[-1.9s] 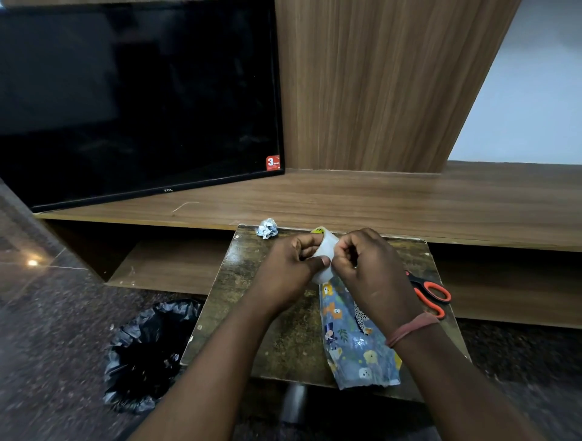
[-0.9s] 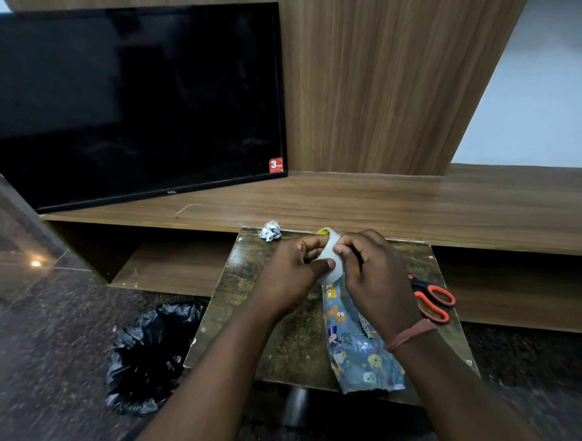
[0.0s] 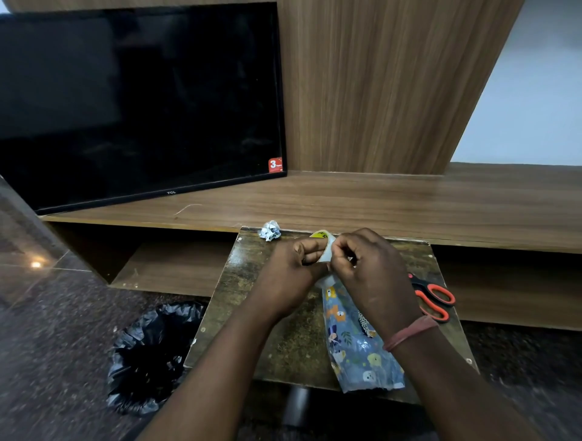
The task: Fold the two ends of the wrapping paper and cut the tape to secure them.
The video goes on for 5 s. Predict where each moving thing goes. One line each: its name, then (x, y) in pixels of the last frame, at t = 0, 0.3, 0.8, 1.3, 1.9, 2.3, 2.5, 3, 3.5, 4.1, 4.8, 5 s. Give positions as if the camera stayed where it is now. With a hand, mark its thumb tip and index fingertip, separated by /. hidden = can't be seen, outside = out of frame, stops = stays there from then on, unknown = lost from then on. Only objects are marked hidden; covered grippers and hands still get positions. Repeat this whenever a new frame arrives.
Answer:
roll of clear tape with yellow core: (326, 252) (325, 250) (329, 253) (332, 250) (329, 249) (327, 246) (329, 241) (325, 243) (317, 250) (315, 249) (305, 247) (305, 253)
left hand: (330, 267)/(340, 249) (331, 262)/(330, 240) (330, 266)/(338, 241) (330, 265)/(339, 242) (333, 236)/(334, 251) (332, 256)/(334, 259) (327, 255)/(333, 241) (307, 256)/(318, 250) (321, 251)/(322, 260) (304, 248)/(319, 248) (297, 239)/(303, 253) (298, 251)/(293, 259)
right hand: (339, 253)/(338, 258) (332, 247)/(333, 240) (340, 244)/(344, 253) (348, 237)/(347, 245) (345, 237)/(344, 243) (351, 236)/(345, 241) (357, 234)/(349, 236) (360, 237)/(352, 243) (350, 240)/(345, 244) (353, 233)/(356, 240) (308, 263)/(306, 264) (292, 285)/(290, 276)

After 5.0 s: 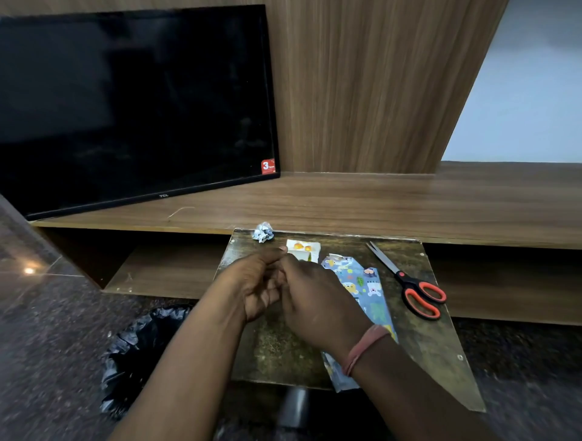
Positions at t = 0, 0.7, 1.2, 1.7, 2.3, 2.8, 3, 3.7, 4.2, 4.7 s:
roll of clear tape with yellow core: (296, 254) (294, 273) (298, 274) (306, 254) (300, 266) (300, 247) (309, 257) (298, 271) (292, 268) (293, 258)
black and orange scissors: (407, 282) (398, 272) (405, 279) (355, 258) (348, 273) (356, 217) (363, 218) (340, 222) (338, 219) (342, 216)
left hand: (289, 252)/(285, 260) (284, 266)/(287, 266) (282, 274)/(288, 267) (281, 264)/(287, 250) (285, 256)/(286, 254) (278, 246)/(277, 241) (286, 254)/(286, 249) (283, 271)/(283, 272) (268, 278)/(270, 272) (249, 279)/(259, 265)
right hand: (283, 286)/(281, 277) (403, 266)/(404, 267) (411, 286)/(421, 288) (356, 274)/(355, 284) (354, 270)/(351, 306) (331, 231)/(321, 232) (336, 226)/(329, 223) (306, 245)/(323, 243) (303, 242)/(322, 240) (305, 228)/(326, 232)

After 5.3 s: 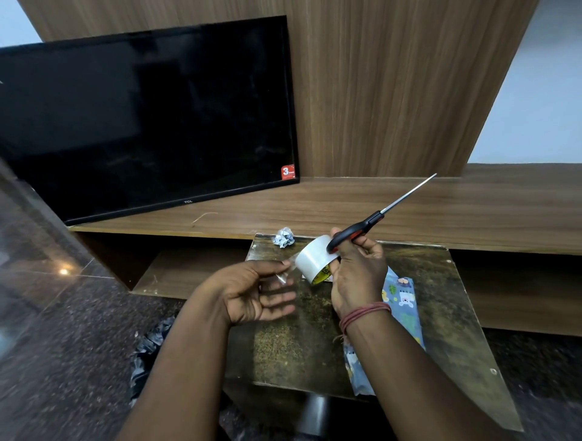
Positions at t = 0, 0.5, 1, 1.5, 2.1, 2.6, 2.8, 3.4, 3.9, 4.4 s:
roll of clear tape with yellow core: (316, 259) (321, 257) (320, 268) (299, 256) (304, 257) (295, 272) (300, 269) (298, 257) (296, 253) (303, 269)
black and orange scissors: (369, 221) (376, 219) (364, 228) (324, 262) (314, 281) (322, 286) (327, 285) (324, 271) (325, 271) (339, 258)
left hand: (294, 271)/(295, 276) (302, 271)/(307, 269) (298, 272)/(306, 271) (283, 259)/(289, 255) (283, 263)/(289, 259) (286, 275)/(298, 275) (286, 270)/(287, 266) (283, 247)/(295, 250) (277, 240)/(288, 247) (275, 239)/(286, 248)
right hand: (330, 232)/(353, 236) (333, 231)/(352, 234) (344, 227)/(336, 235) (331, 264)/(321, 296) (327, 283)/(320, 318) (339, 280)/(324, 323) (348, 277)/(327, 320) (347, 271)/(329, 305) (347, 275)/(332, 303) (356, 256)/(329, 292)

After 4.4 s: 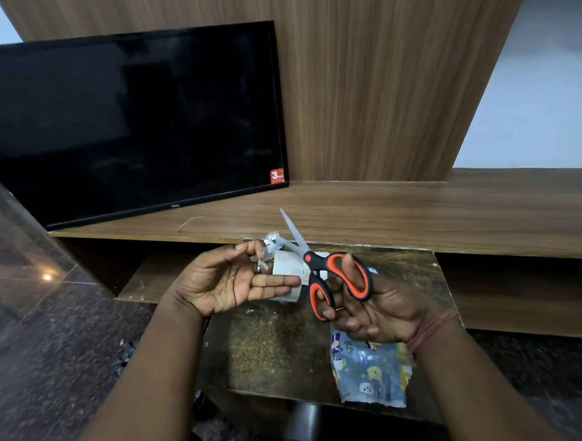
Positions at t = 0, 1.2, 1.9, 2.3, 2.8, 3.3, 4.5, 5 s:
roll of clear tape with yellow core: (288, 275) (311, 271) (317, 267) (319, 264) (313, 268) (308, 272) (321, 260) (409, 231)
black and orange scissors: (320, 266) (417, 290) stops
small piece of clear tape: (265, 252) (279, 279) (287, 282) (286, 281) (278, 272) (273, 273) (283, 267) (325, 253)
left hand: (260, 245)/(271, 254) (281, 246)/(281, 273) (312, 253)/(324, 272) (308, 258)/(319, 272) (294, 240)/(277, 273) (293, 242)/(271, 275) (298, 229)/(281, 268) (314, 220)/(326, 255)
right hand: (340, 262)/(315, 299) (313, 277)/(310, 262) (331, 254)/(332, 265) (341, 244)/(335, 251) (327, 256)/(318, 258) (314, 269)/(311, 256) (345, 262)/(341, 243) (426, 232)/(436, 214)

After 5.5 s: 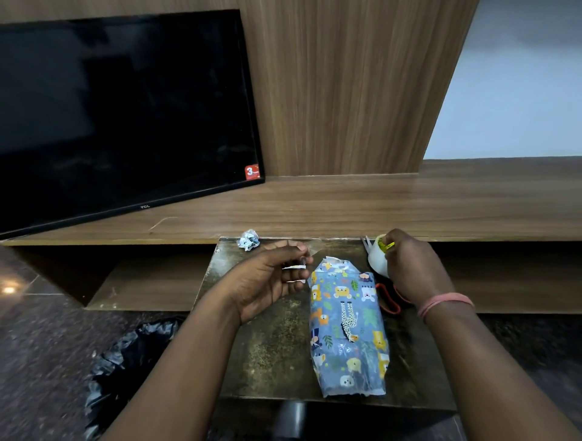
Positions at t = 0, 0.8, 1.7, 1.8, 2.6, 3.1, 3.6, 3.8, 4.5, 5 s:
roll of clear tape with yellow core: (381, 256) (413, 271) stops
box wrapped in blue animal-print paper: (346, 326) (346, 326) (352, 339) (353, 341) (338, 294) (349, 286) (338, 290) (337, 286) (324, 274) (325, 279)
small piece of clear tape: (310, 250) (325, 253) (390, 296) (390, 292) (392, 260) (394, 237) (387, 241) (373, 237) (380, 242) (394, 230)
left hand: (306, 251)/(308, 252) (310, 267)/(326, 258) (364, 420)/(332, 299) (360, 399)/(326, 296) (315, 329)/(311, 268) (296, 301)/(317, 256) (300, 285)/(315, 251) (331, 305)/(320, 256) (311, 293)/(306, 257) (279, 268)/(298, 240)
right hand: (394, 255)/(386, 247) (332, 249)/(334, 249) (390, 279)/(377, 290) (379, 279)/(365, 299) (359, 273)/(374, 253) (386, 278)/(400, 234) (368, 276)/(390, 229) (339, 289)/(379, 228) (351, 284)/(382, 232) (370, 264)/(399, 220)

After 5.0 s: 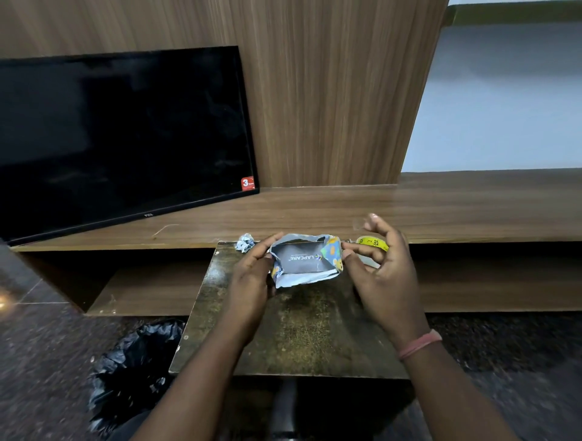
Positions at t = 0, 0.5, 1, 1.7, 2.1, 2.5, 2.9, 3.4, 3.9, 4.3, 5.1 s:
box wrapped in blue animal-print paper: (306, 258) (310, 260) (318, 266) (325, 278) (317, 276) (318, 272) (315, 272) (317, 269) (319, 278) (323, 284) (321, 288)
small piece of clear tape: (362, 225) (355, 228) (378, 220) (361, 206) (350, 206) (354, 205) (349, 205) (355, 204) (353, 216) (356, 230) (365, 217)
left hand: (272, 259)/(287, 236) (284, 261)/(289, 248) (298, 267)/(297, 260) (302, 258)/(305, 248) (297, 255)/(299, 256) (297, 250)/(304, 244) (305, 247)/(300, 227) (309, 253)/(302, 256) (319, 253)/(305, 259) (331, 269)/(315, 272) (321, 269)/(303, 285)
right hand: (344, 252)/(366, 217) (339, 261)/(362, 220) (343, 258)/(384, 210) (347, 254)/(369, 202) (336, 245)/(359, 200) (336, 237)/(364, 198) (334, 235)/(360, 198) (337, 231)/(367, 195) (339, 239)/(361, 209) (342, 249)/(362, 221) (331, 267)/(369, 215)

